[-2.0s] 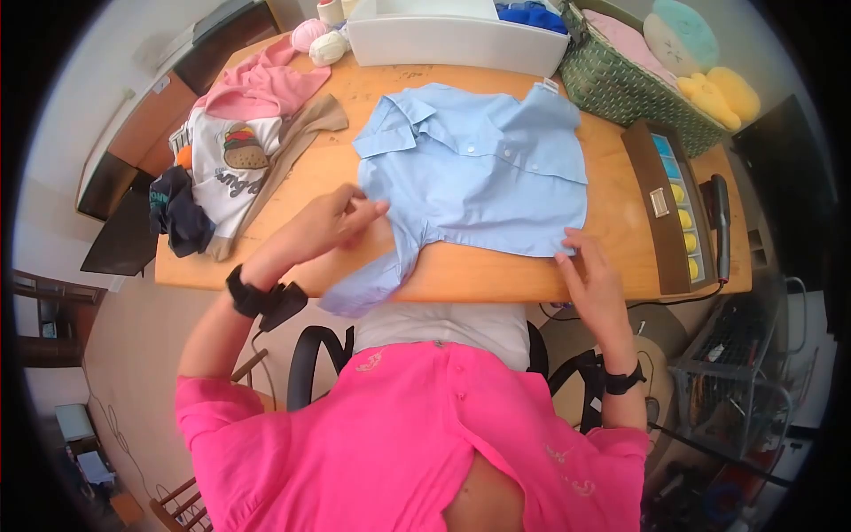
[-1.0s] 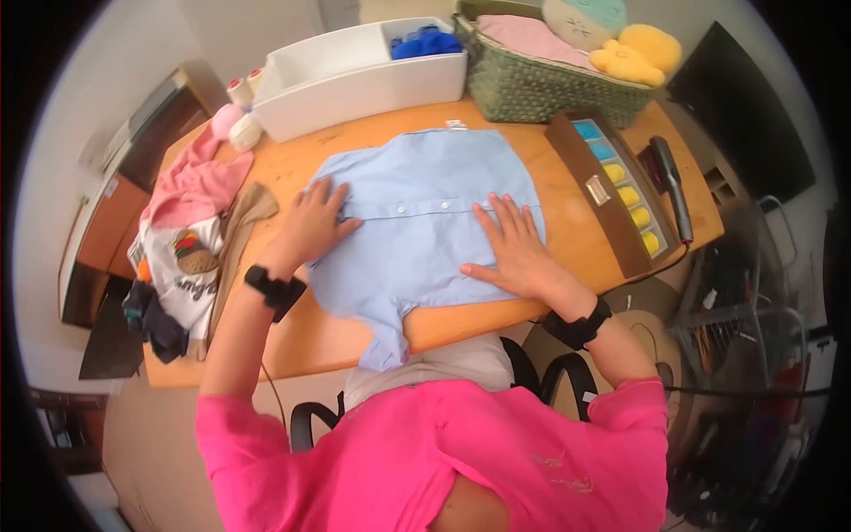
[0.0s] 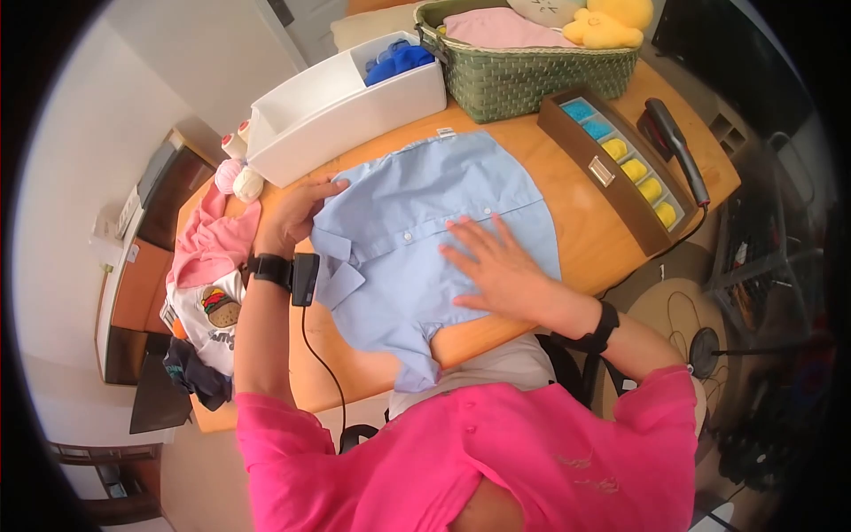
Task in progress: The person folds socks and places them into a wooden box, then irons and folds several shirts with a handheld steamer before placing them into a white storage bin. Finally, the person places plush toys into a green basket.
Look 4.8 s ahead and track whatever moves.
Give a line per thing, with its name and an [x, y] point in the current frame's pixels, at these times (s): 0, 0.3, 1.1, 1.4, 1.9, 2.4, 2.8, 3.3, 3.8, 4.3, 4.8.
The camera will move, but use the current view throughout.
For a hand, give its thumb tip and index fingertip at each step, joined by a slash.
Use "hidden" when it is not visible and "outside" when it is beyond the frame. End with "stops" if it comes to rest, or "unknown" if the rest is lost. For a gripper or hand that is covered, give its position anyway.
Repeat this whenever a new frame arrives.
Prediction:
left hand: [344, 180]/[353, 180] [320, 183]/[324, 176] [362, 179]/[359, 154] [330, 145]/[296, 96] [378, 149]/[366, 166] [388, 189]/[394, 172] [350, 153]/[363, 128] [348, 126]/[351, 105] [391, 191]/[411, 169] [406, 151]/[406, 133] [408, 160]/[394, 126]
right hand: [457, 300]/[446, 246] [434, 319]/[431, 262] [436, 319]/[433, 264] unknown

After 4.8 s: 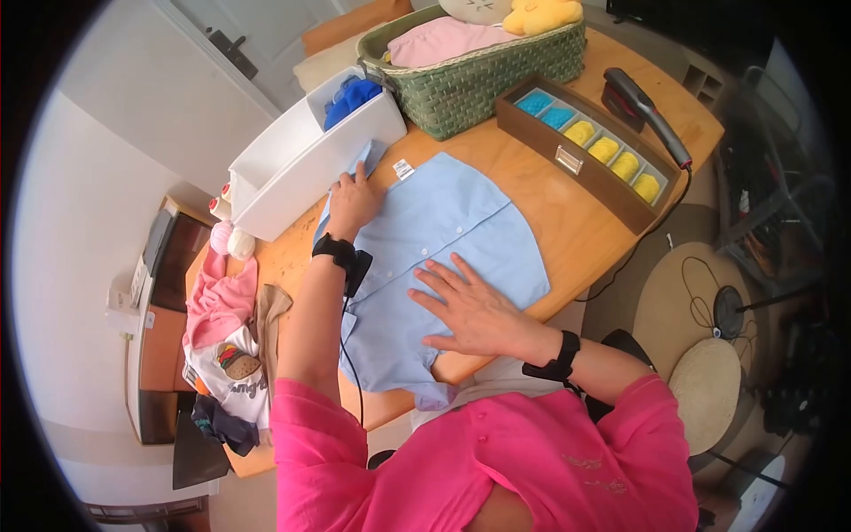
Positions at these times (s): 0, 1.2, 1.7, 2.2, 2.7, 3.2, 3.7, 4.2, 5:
light blue button-up shirt: [419, 257] [416, 265] [418, 262] [385, 300] [389, 298] [382, 306] [384, 287] [390, 298] [404, 277]
gray and pink handheld steamer: [636, 105] [636, 105] [631, 99] [642, 103] [686, 102] [436, 283] [412, 318] [493, 257] [436, 317]
left hand: [380, 192]/[360, 163] [389, 375]/[361, 323] [424, 395]/[407, 367] [421, 404]/[399, 373] [402, 397]/[402, 378] stops
right hand: [428, 340]/[416, 290] [501, 316]/[509, 255] [653, 130]/[669, 112] [652, 130]/[657, 140] [706, 159]/[713, 176] [495, 338]/[506, 314] [467, 356]/[482, 328] [545, 309]/[556, 291] [504, 358]/[511, 325]

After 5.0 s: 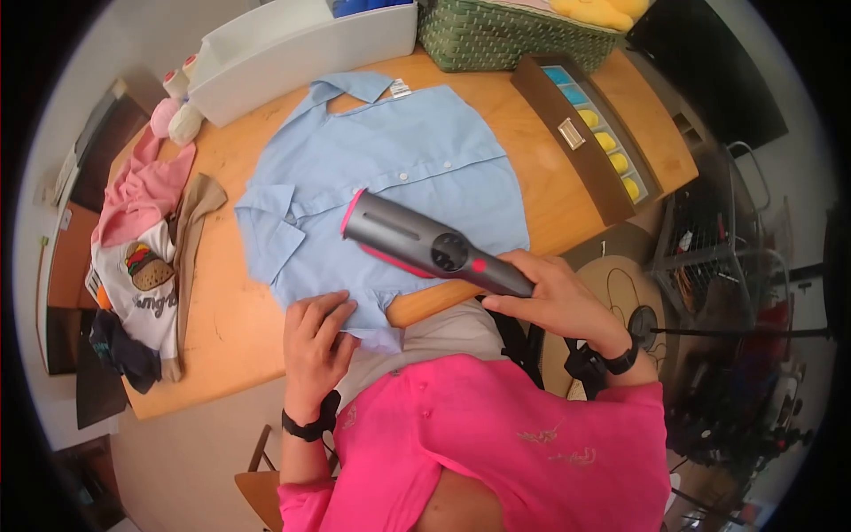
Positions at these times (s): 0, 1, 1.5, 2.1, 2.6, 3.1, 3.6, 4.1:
gray and pink handheld steamer: [415, 242] [472, 128] [351, 145] [473, 107] [472, 161] [465, 212] [570, 175] [577, 167]
right hand: [492, 302]/[498, 269] [514, 200]/[527, 210] [396, 200]/[427, 202] [500, 155]/[516, 176] [523, 234]/[527, 231] [519, 282]/[521, 266] [590, 241]/[591, 251] [583, 239]/[599, 213]

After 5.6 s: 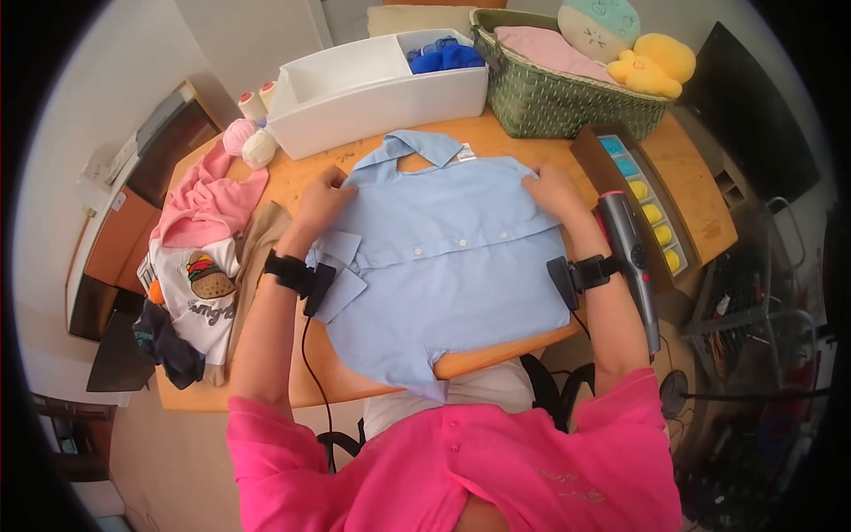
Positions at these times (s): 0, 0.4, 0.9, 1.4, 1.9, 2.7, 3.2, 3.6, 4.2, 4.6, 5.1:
light blue button-up shirt: [443, 255] [421, 68] [427, 257] [431, 255] [446, 267] [441, 272] [428, 278] [417, 289] [431, 276] stops
gray and pink handheld steamer: [625, 246] [625, 246] [625, 246] [625, 246] [625, 246] [620, 243] [622, 245] [476, 302] [485, 296] [560, 269] [455, 207]
left hand: [355, 188]/[348, 185] [219, 14]/[221, 0] [349, 350]/[331, 301] [402, 307]/[376, 282] [416, 389]/[422, 369] [441, 351]/[441, 316] [398, 416]/[410, 405] [417, 423]/[425, 415] [407, 399]/[413, 389] stops
right hand: [524, 178]/[534, 173] [629, 24]/[628, 10] [567, 274]/[551, 247] [547, 296]/[538, 257] [570, 322]/[563, 314] [623, 290]/[644, 280] [624, 307]/[632, 308] [516, 376]/[531, 354] [517, 364]/[541, 351] [571, 334]/[585, 333] [487, 281]/[510, 279]

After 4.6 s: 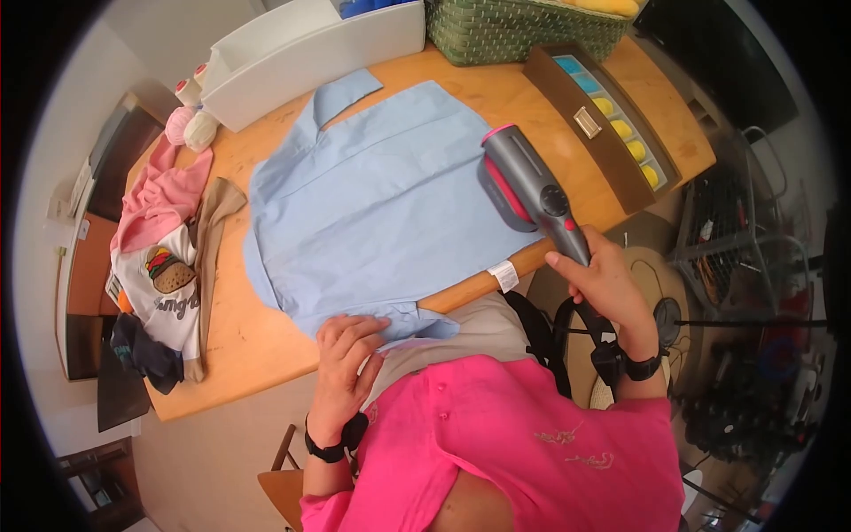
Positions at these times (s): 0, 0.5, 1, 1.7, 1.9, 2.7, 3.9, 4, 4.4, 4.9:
light blue button-up shirt: [386, 210] [383, 211] [384, 209] [388, 206] [390, 206] [390, 217] [375, 189] [374, 189] [379, 189] [380, 181]
gray and pink handheld steamer: [525, 184] [395, 130] [409, 119] [526, 96] [552, 92] [559, 100] stops
left hand: [379, 354]/[383, 341] [382, 354]/[382, 345] [382, 353]/[381, 345] [383, 352]/[380, 345] [383, 353]/[380, 345] [371, 365]/[370, 356] [323, 269]/[305, 232] [323, 263]/[309, 237] [319, 182]/[317, 220] [357, 245]/[403, 192]
right hand: [550, 256]/[566, 255] [443, 204]/[471, 202] [437, 170]/[464, 173] [544, 136]/[559, 151] [567, 132]/[579, 146] [542, 237]/[536, 204] [493, 164]/[499, 153] [497, 162]/[504, 146] [426, 273]/[413, 241] [411, 278]/[402, 238]

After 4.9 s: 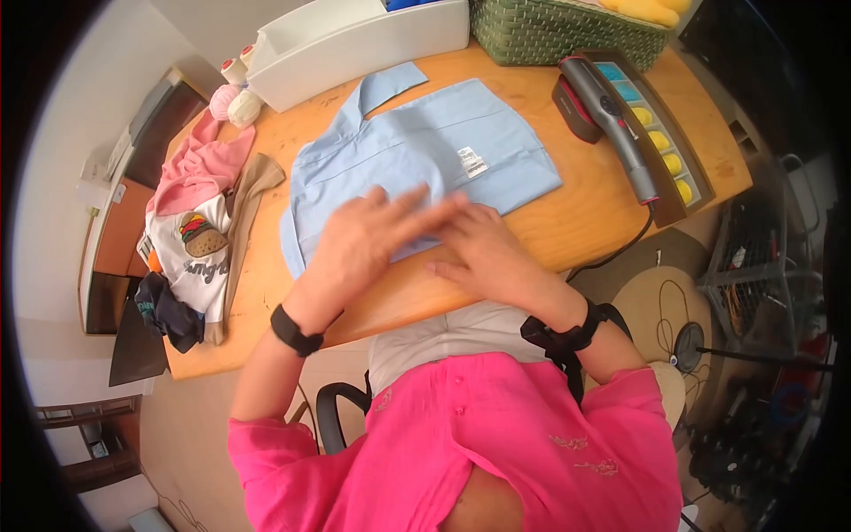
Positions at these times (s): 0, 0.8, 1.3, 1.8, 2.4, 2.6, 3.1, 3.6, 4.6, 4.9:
light blue button-up shirt: [415, 168] [413, 171] [413, 172] [418, 172] [407, 176] [406, 179] [410, 178] [406, 179] [416, 199] [405, 200]
left hand: [387, 227]/[435, 180] [351, 265]/[364, 242] [352, 265]/[362, 252] [368, 279]/[370, 248] [404, 304]/[393, 239] [356, 258]/[355, 224] [342, 111]/[322, 128] [356, 112]/[348, 110] [337, 207]/[341, 179] [337, 210]/[343, 181]
right hand: [436, 265]/[432, 226] [508, 164]/[506, 155] [533, 187]/[532, 164] [533, 184]/[535, 158] [505, 212]/[502, 168] [511, 175]/[510, 139] [473, 102]/[468, 79] [483, 95]/[474, 85] [470, 118]/[477, 98] [413, 121]/[439, 109]

